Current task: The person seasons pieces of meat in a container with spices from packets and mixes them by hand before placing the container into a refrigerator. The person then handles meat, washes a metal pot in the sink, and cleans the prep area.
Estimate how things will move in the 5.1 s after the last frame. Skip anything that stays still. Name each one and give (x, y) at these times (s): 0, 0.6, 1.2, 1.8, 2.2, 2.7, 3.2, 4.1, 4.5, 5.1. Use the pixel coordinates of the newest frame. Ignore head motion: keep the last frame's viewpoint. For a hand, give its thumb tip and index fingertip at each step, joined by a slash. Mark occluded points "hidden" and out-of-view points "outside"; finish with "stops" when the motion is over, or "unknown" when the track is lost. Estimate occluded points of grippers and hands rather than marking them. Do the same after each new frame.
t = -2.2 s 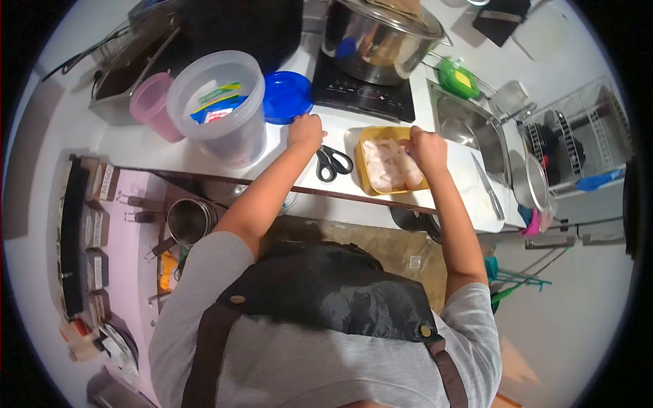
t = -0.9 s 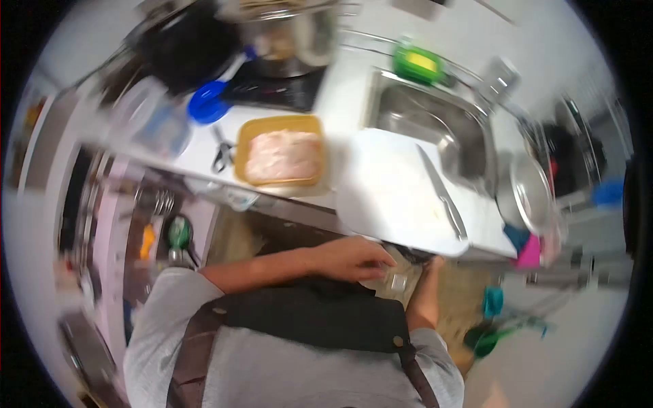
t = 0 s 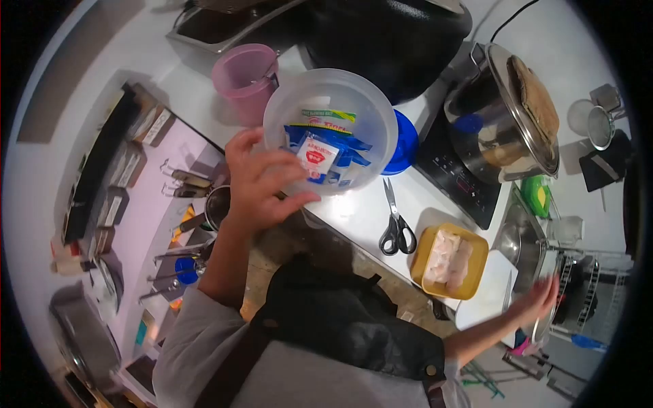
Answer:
clear plastic tub: (329, 135) (325, 167) (319, 185) (321, 186) (321, 186) (329, 194) (328, 191) (329, 189) (328, 194) (324, 199)
blue and white chili powder packet: hidden hidden hidden (290, 159) (290, 159) (290, 159) (295, 173) (296, 143) (269, 192) (275, 192)
small red and white seasoning packet: (317, 156) (304, 167) hidden hidden hidden hidden hidden hidden hidden hidden
left hand: (312, 195)/(298, 169) (303, 238)/(295, 223) (285, 248)/(284, 251) (291, 249)/(283, 245) (286, 248)/(282, 246) (289, 246)/(287, 257) (292, 250)/(288, 254) (292, 248)/(291, 255) (288, 250)/(285, 260) (282, 258)/(283, 265)
right hand: (548, 283)/(553, 277) (316, 159)/(300, 150) (300, 201)/(305, 190) (345, 225)/(345, 227) (325, 199)/(328, 196) (322, 195)/(322, 195) (335, 188)/(338, 188) (357, 143)/(352, 138) (318, 252)/(314, 239) (328, 233)/(314, 206)

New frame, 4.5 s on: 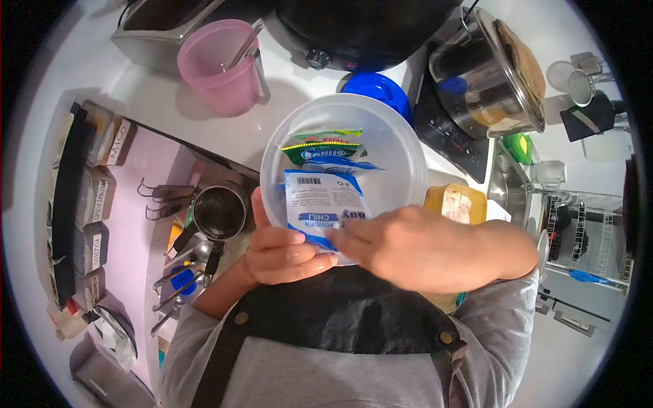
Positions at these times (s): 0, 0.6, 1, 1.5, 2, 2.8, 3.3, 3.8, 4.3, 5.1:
clear plastic tub: (344, 178) (341, 185) (341, 182) (343, 157) (342, 153) (344, 126) stops
green and clear Bonus spice packet: hidden (331, 166) (327, 159) (322, 150) (318, 143) (568, 188) (508, 228) (502, 234) (500, 233) (497, 237)
blue and white chili powder packet: (324, 207) (305, 196) (332, 176) (332, 176) (332, 176) hidden hidden hidden hidden hidden
left hand: (321, 250)/(327, 265) (316, 261)/(325, 271) (320, 258)/(329, 269) (345, 247)/(340, 238) (347, 237)/(340, 231) (481, 250)/(539, 225) (503, 246)/(498, 235) (439, 240)/(437, 228) (431, 215)/(436, 205) (434, 227)/(435, 215)
right hand: (373, 253)/(363, 239) (363, 225)/(337, 196) (353, 187)/(326, 174) (346, 135)/(341, 134) (336, 145)/(326, 147) (598, 204)/(583, 197) (504, 256)/(497, 243) (502, 246)/(505, 240) (501, 246)/(503, 238) (497, 249)/(498, 244)

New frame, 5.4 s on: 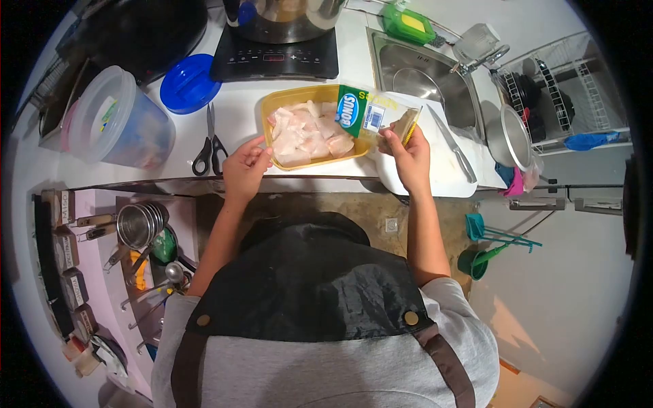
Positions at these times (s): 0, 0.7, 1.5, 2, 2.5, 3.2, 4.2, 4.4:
green and clear Bonus spice packet: (377, 116) (353, 78) (294, 81) (294, 95) (305, 112) (325, 123) (319, 80) (332, 79)
right hand: (389, 132)/(391, 127) (366, 93)/(371, 90) (313, 92)/(324, 89) (316, 107)/(324, 99) (323, 129)/(332, 120) (347, 134)/(355, 124) (339, 97)/(345, 92) (350, 96)/(359, 92)

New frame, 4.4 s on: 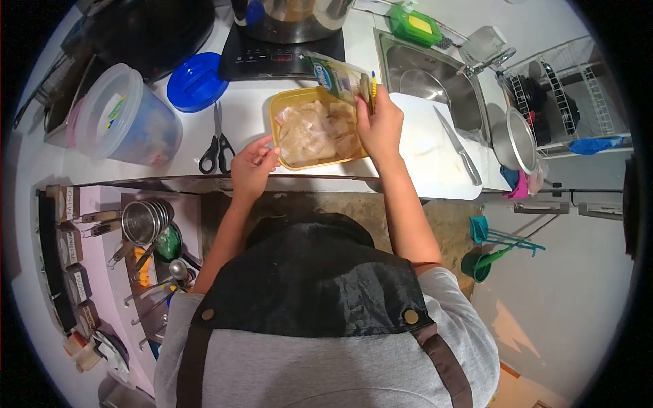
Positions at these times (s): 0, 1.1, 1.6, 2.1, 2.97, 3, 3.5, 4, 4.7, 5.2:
green and clear Bonus spice packet: (341, 80) (369, 100) (364, 109) (377, 121) (297, 82) (296, 83) (292, 84) (312, 90) (378, 102) (166, 70)
left hand: (276, 151)/(272, 136) (276, 151)/(272, 138) (276, 152)/(272, 137) (276, 150)/(272, 137) (244, 152)/(243, 139) (244, 152)/(244, 139) (245, 154)/(246, 141) (254, 152)/(254, 138) (245, 154)/(246, 140) (155, 94)/(141, 89)
right hand: (359, 97)/(367, 94) (386, 119)/(392, 116) (384, 123)/(390, 118) (398, 133)/(403, 129) (318, 93)/(324, 87) (315, 93)/(321, 87) (311, 94)/(318, 89) (335, 101)/(341, 93) (391, 118)/(394, 113) (183, 97)/(175, 91)

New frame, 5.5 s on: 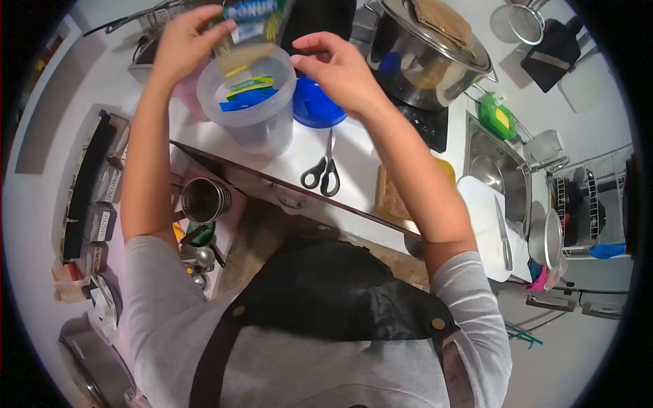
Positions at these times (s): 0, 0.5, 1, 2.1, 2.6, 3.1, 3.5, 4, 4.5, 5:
clear plastic tub: (251, 100) (251, 100) (254, 99) (238, 112) (238, 124) (265, 294) (232, 346) (191, 300) hidden hidden
round blue lid: (319, 102) (319, 102) (320, 102) (215, 93) (220, 103) (229, 327) (216, 354) (181, 307) hidden hidden
green and clear Bonus spice packet: (250, 29) (252, 79) (245, 81) hidden hidden hidden hidden hidden hidden hidden
left hand: (230, 27)/(229, 20) (237, 80)/(237, 64) (194, 87)/(205, 96) (238, 137)/(185, 92) (193, 161)/(204, 155) (222, 297)/(234, 274) (260, 369)/(263, 362) (286, 395)/(291, 393) (238, 386)/(243, 382) (205, 342)/(206, 341)
right hand: (292, 62)/(296, 50) (322, 51)/(320, 51) (321, 97)/(306, 92) (208, 107)/(195, 98) (208, 104)/(210, 89) (249, 336)/(217, 337) (218, 365)/(211, 359) (177, 312)/(177, 307) (170, 300)/(171, 296) (254, 319)/(254, 314)

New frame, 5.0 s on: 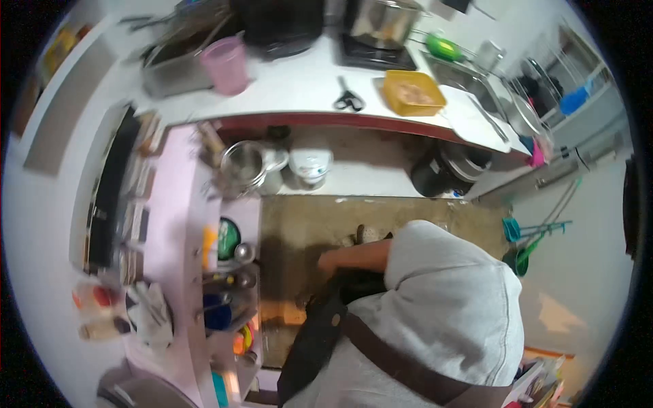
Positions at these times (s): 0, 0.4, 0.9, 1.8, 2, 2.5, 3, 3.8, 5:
raw meat pieces: (413, 95) (413, 95) (411, 92) (410, 102) (415, 104) (403, 104) (411, 100) (410, 100) (403, 100)
left hand: (277, 336)/(278, 336) (370, 129)/(367, 129) (388, 93)/(386, 94) (386, 82)/(385, 86) stops
right hand: (325, 273)/(322, 270) (461, 111)/(458, 114) (432, 81)/(428, 80) (407, 105)/(394, 94) (413, 97)/(403, 92) (411, 107)/(396, 90) (420, 94)/(407, 80) (407, 103)/(399, 95) (410, 93)/(408, 83)

